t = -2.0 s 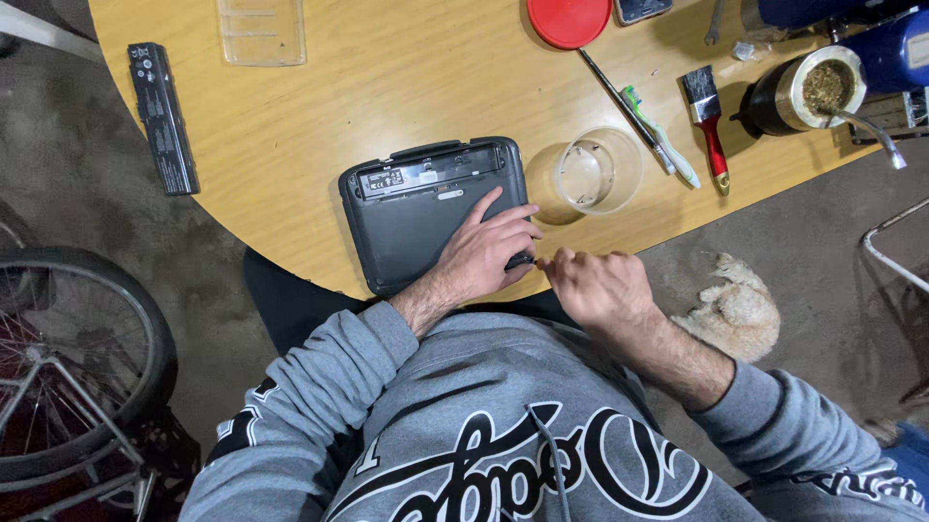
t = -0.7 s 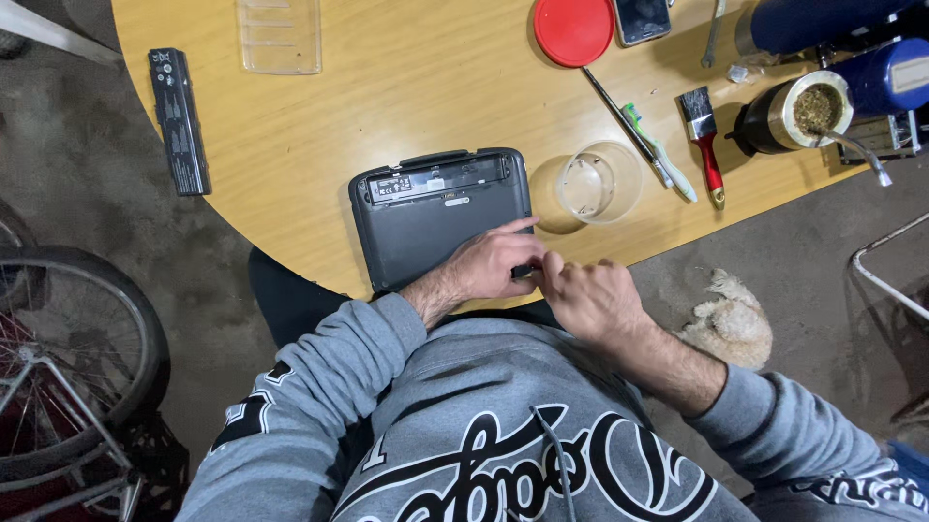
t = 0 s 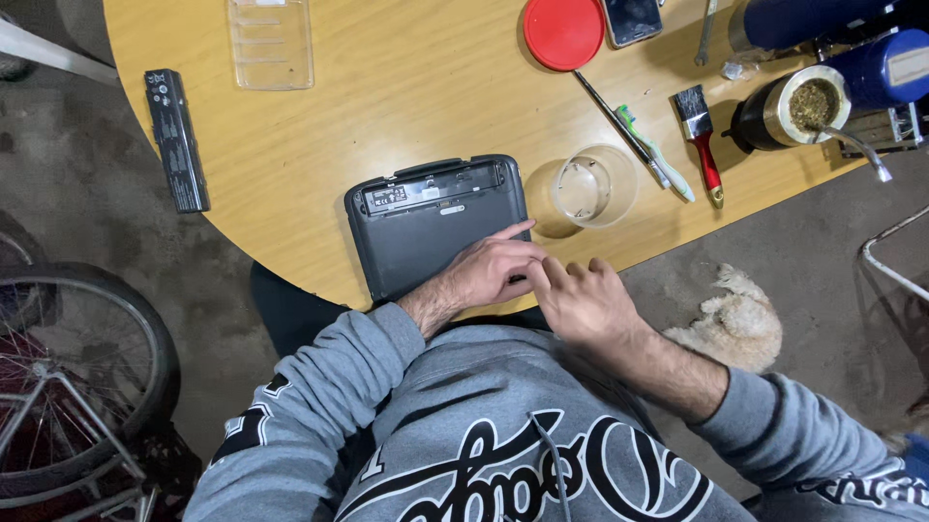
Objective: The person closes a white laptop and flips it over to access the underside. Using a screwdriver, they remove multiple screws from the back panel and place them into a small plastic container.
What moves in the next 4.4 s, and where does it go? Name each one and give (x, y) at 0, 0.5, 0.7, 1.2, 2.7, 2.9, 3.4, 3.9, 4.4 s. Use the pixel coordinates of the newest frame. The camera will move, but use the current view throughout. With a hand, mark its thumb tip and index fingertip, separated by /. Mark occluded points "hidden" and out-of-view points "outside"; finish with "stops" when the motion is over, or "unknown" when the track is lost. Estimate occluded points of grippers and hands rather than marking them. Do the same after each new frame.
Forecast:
orange-handled screwdriver: hidden hidden hidden (535, 274) hidden (535, 271) (531, 273) (544, 277) (557, 280)
left hand: (545, 284)/(537, 278) (551, 286)/(539, 274) (546, 281)/(541, 276) (549, 285)/(543, 273) (546, 277)/(548, 259) (535, 284)/(544, 258) (518, 289)/(537, 241) (517, 290)/(535, 242) (521, 280)/(539, 243)
right hand: (541, 290)/(545, 276) (542, 282)/(557, 278) (545, 289)/(552, 270) (545, 286)/(554, 276) (554, 274)/(557, 267) (543, 273)/(556, 271) (544, 285)/(544, 280) (542, 285)/(538, 273) (553, 289)/(567, 276)

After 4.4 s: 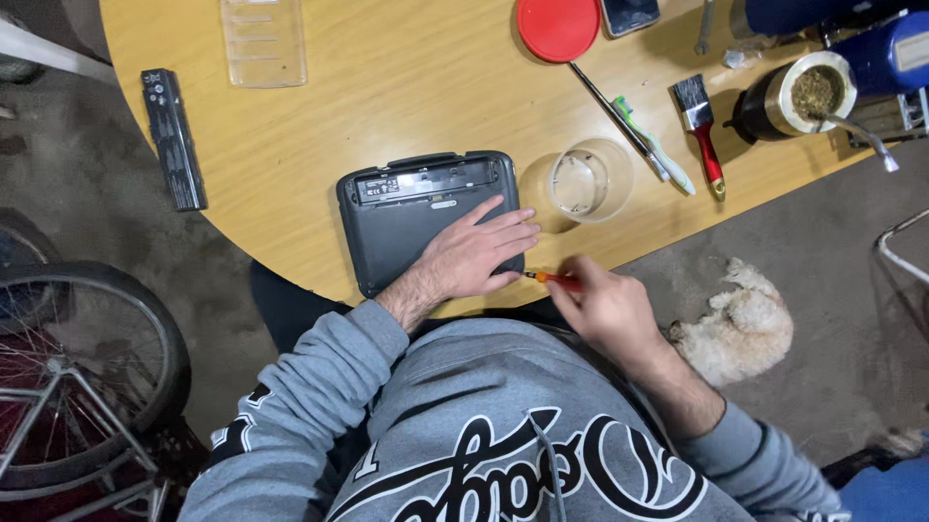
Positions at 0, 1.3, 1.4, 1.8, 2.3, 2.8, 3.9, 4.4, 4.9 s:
orange-handled screwdriver: (555, 278) (626, 204) (625, 205) (654, 204) (528, 259) (530, 262) (541, 251) (512, 262) (488, 267)
left hand: (519, 278)/(536, 241) (593, 227)/(588, 121) (592, 229)/(586, 122) (567, 211)/(544, 115) (376, 282)/(383, 264) (370, 270)/(375, 283) (459, 294)/(443, 210) (424, 305)/(404, 226) (428, 294)/(409, 220)
right hand: (550, 287)/(564, 273) (615, 204)/(624, 196) (613, 204)/(621, 194) (653, 200)/(660, 196) (538, 254)/(535, 249) (539, 254)/(537, 249) (547, 244)/(548, 240) (516, 261)/(519, 256) (483, 273)/(494, 258)

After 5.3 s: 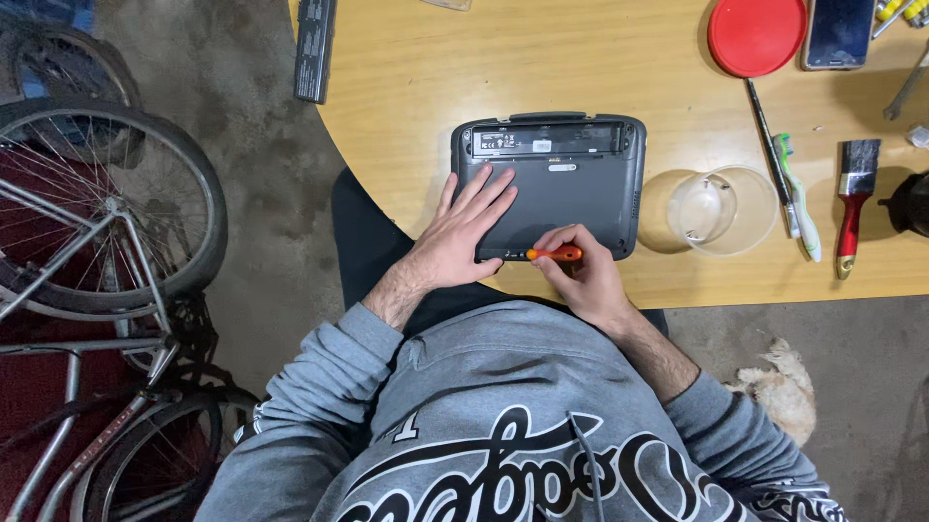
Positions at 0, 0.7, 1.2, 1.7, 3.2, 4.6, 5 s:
orange-handled screwdriver: (546, 254) (545, 252) (551, 254) (542, 254) (542, 255) (512, 259) (514, 260)
right hand: (536, 259)/(547, 250) (538, 256)/(549, 249) (545, 255)/(557, 250) (536, 258)/(546, 253) (537, 258)/(546, 254) (515, 256)/(542, 259) (513, 267)/(538, 263)

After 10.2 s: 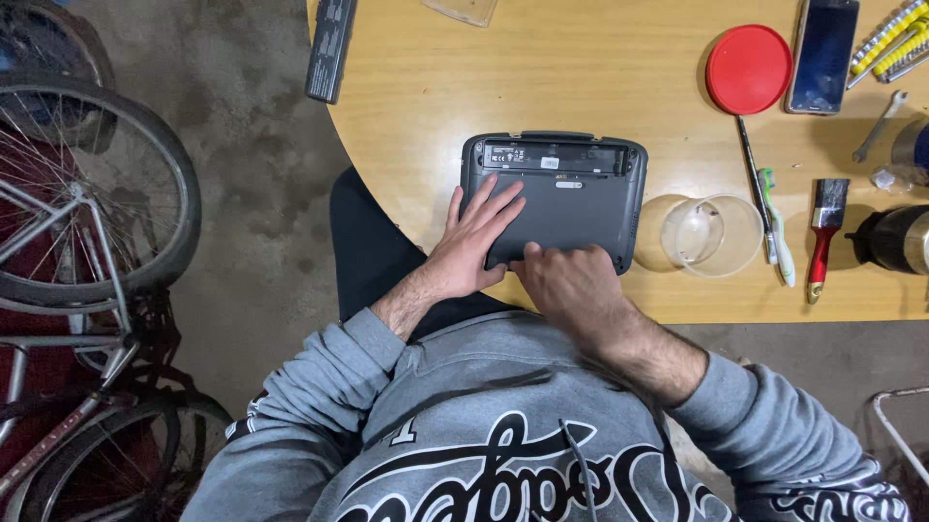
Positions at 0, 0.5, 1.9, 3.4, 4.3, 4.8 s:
dark gray laptop: (552, 202) (550, 199) (551, 213) (548, 230) stops
orange-handled screwdriver: hidden hidden (734, 275) (665, 241) (657, 241) (617, 196)
left hand: (500, 269)/(525, 201) (511, 268)/(526, 203) (561, 278)/(591, 212) (565, 271)/(578, 197) (570, 260)/(582, 221) (538, 210)/(538, 206)
right hand: (526, 267)/(540, 263) (531, 265)/(539, 256) (722, 272)/(739, 264) (661, 237)/(666, 232) (659, 235)/(665, 229) (621, 186)/(624, 182)

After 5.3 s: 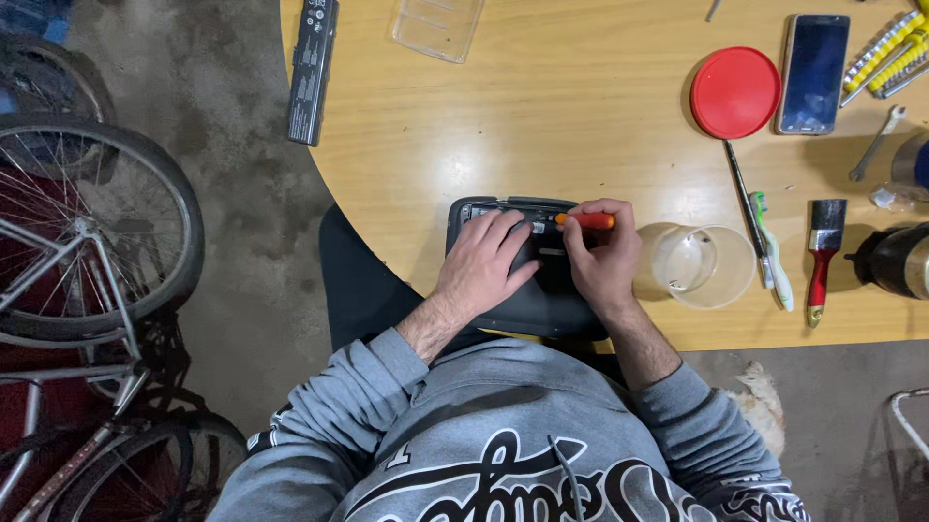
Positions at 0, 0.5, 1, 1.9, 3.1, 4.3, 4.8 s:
orange-handled screwdriver: (578, 220) (541, 214) stops
left hand: (538, 260)/(529, 226) (511, 246)/(494, 224) (508, 243)/(491, 218) (508, 242)/(500, 211) (492, 223)/(496, 209) (499, 224)/(493, 215) (504, 236)/(494, 219)
right hand: (569, 217)/(589, 208) (528, 215)/(544, 205) (528, 214)/(540, 209) (527, 214)/(542, 212) stops

